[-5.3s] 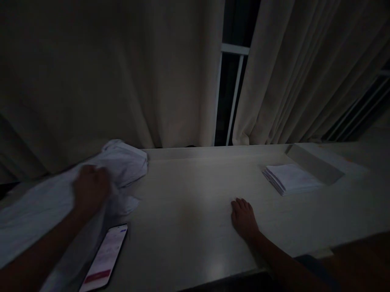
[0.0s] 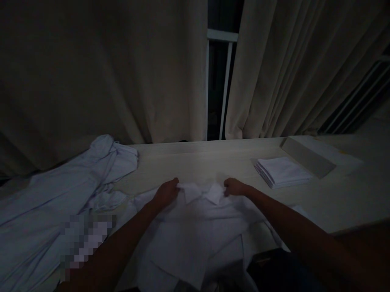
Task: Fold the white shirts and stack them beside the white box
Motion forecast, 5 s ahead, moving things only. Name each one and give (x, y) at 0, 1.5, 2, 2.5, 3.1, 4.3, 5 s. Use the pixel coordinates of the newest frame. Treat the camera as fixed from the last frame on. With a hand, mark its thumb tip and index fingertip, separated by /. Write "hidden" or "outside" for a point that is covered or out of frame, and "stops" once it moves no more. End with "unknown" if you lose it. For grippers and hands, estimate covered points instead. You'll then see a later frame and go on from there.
white long-sleeved collared shirt: (198, 235) (185, 286) (200, 225) (199, 228) (200, 218) (199, 234) (197, 232)
right hand: (227, 192)/(227, 190) outside (260, 137)/(264, 134) (230, 169)/(227, 165) (213, 170)/(211, 161) (189, 194)/(188, 186) (188, 191)/(188, 183)

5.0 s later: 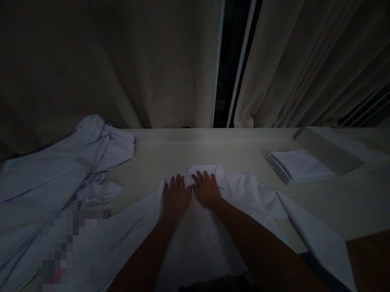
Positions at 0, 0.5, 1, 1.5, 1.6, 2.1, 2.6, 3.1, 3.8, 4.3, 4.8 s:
white long-sleeved collared shirt: (204, 231) (209, 232) (212, 226) (212, 228) (212, 228) (213, 227) (216, 224) (222, 223) (210, 228) (208, 228) (204, 232)
left hand: (191, 187)/(184, 177) (191, 187)/(184, 176) (191, 187)/(184, 176) (192, 187)/(185, 176) (192, 187)/(185, 176) (190, 187)/(184, 176) (222, 170)/(216, 172) (217, 166)/(214, 170) (184, 186)/(178, 177) (180, 190)/(178, 178) (179, 191)/(177, 179)
right hand: (194, 185)/(193, 175) (193, 185)/(193, 175) (231, 181)/(230, 173) (230, 181)/(229, 172) (230, 181)/(229, 172) (230, 181)/(229, 171) (228, 181)/(224, 172) (234, 180)/(238, 170) (225, 180)/(225, 172) (198, 169)/(196, 164) (188, 170)/(189, 167)

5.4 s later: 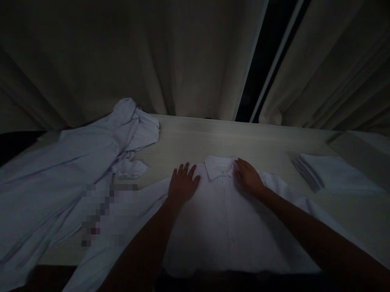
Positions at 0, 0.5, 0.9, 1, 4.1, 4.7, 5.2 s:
white long-sleeved collared shirt: (225, 219) (229, 216) (226, 213) (226, 214) (242, 219) (224, 218) (226, 213)
right hand: (236, 171)/(235, 162) (250, 174)/(250, 164) (229, 184)/(229, 173) (221, 187)/(223, 174) (275, 150)/(266, 144) (266, 189)/(266, 187) (273, 192)/(269, 182)

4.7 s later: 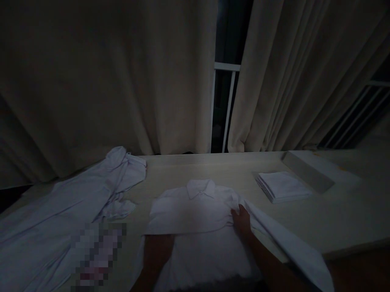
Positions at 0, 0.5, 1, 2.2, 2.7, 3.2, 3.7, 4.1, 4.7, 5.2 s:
white long-sleeved collared shirt: (202, 239) (204, 235) (205, 226) (201, 224) (194, 231) (198, 231) (199, 233) (200, 232) (199, 232) (197, 234)
left hand: (172, 232)/(171, 224) (172, 231)/(173, 224) (176, 221)/(176, 214) (152, 227)/(155, 224) (147, 232)/(147, 225) (145, 228)/(146, 225) (151, 228)/(152, 228) (153, 230)/(159, 220) (152, 232)/(158, 224) (152, 232)/(157, 225)
right hand: (232, 207)/(235, 205) (239, 209)/(238, 201) (234, 196)/(235, 190) (162, 190)/(165, 189) (182, 210)/(181, 201) (219, 204)/(218, 195) (193, 195)/(193, 189) (160, 205)/(158, 199) (163, 203)/(162, 195) (216, 206)/(217, 198)

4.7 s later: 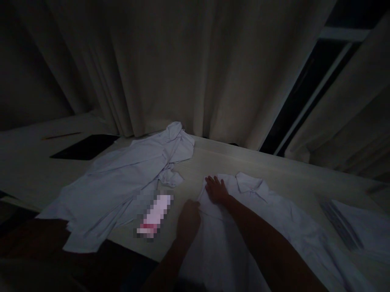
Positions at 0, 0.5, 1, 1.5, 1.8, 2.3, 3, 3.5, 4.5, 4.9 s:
white long-sleeved collared shirt: (241, 235) (239, 236) (242, 236) (244, 236) (241, 233) (238, 235) (242, 236) (251, 237) (247, 231) (247, 231)
left hand: (195, 210)/(200, 205) (196, 211)/(201, 206) (194, 206)/(195, 201) (195, 205)/(195, 201) (195, 205)/(194, 201) (193, 204)/(189, 198) (199, 213)/(196, 210) (219, 226)/(217, 215) (218, 221)/(212, 205) (219, 221)/(212, 206)
right hand: (207, 187)/(206, 179) (264, 215)/(265, 205) (298, 234)/(294, 218) (297, 221)/(292, 218) (290, 216)/(286, 213) (270, 236)/(269, 221) (278, 239)/(275, 223) (287, 244)/(286, 232) (298, 235)/(295, 233) (298, 235)/(297, 233)

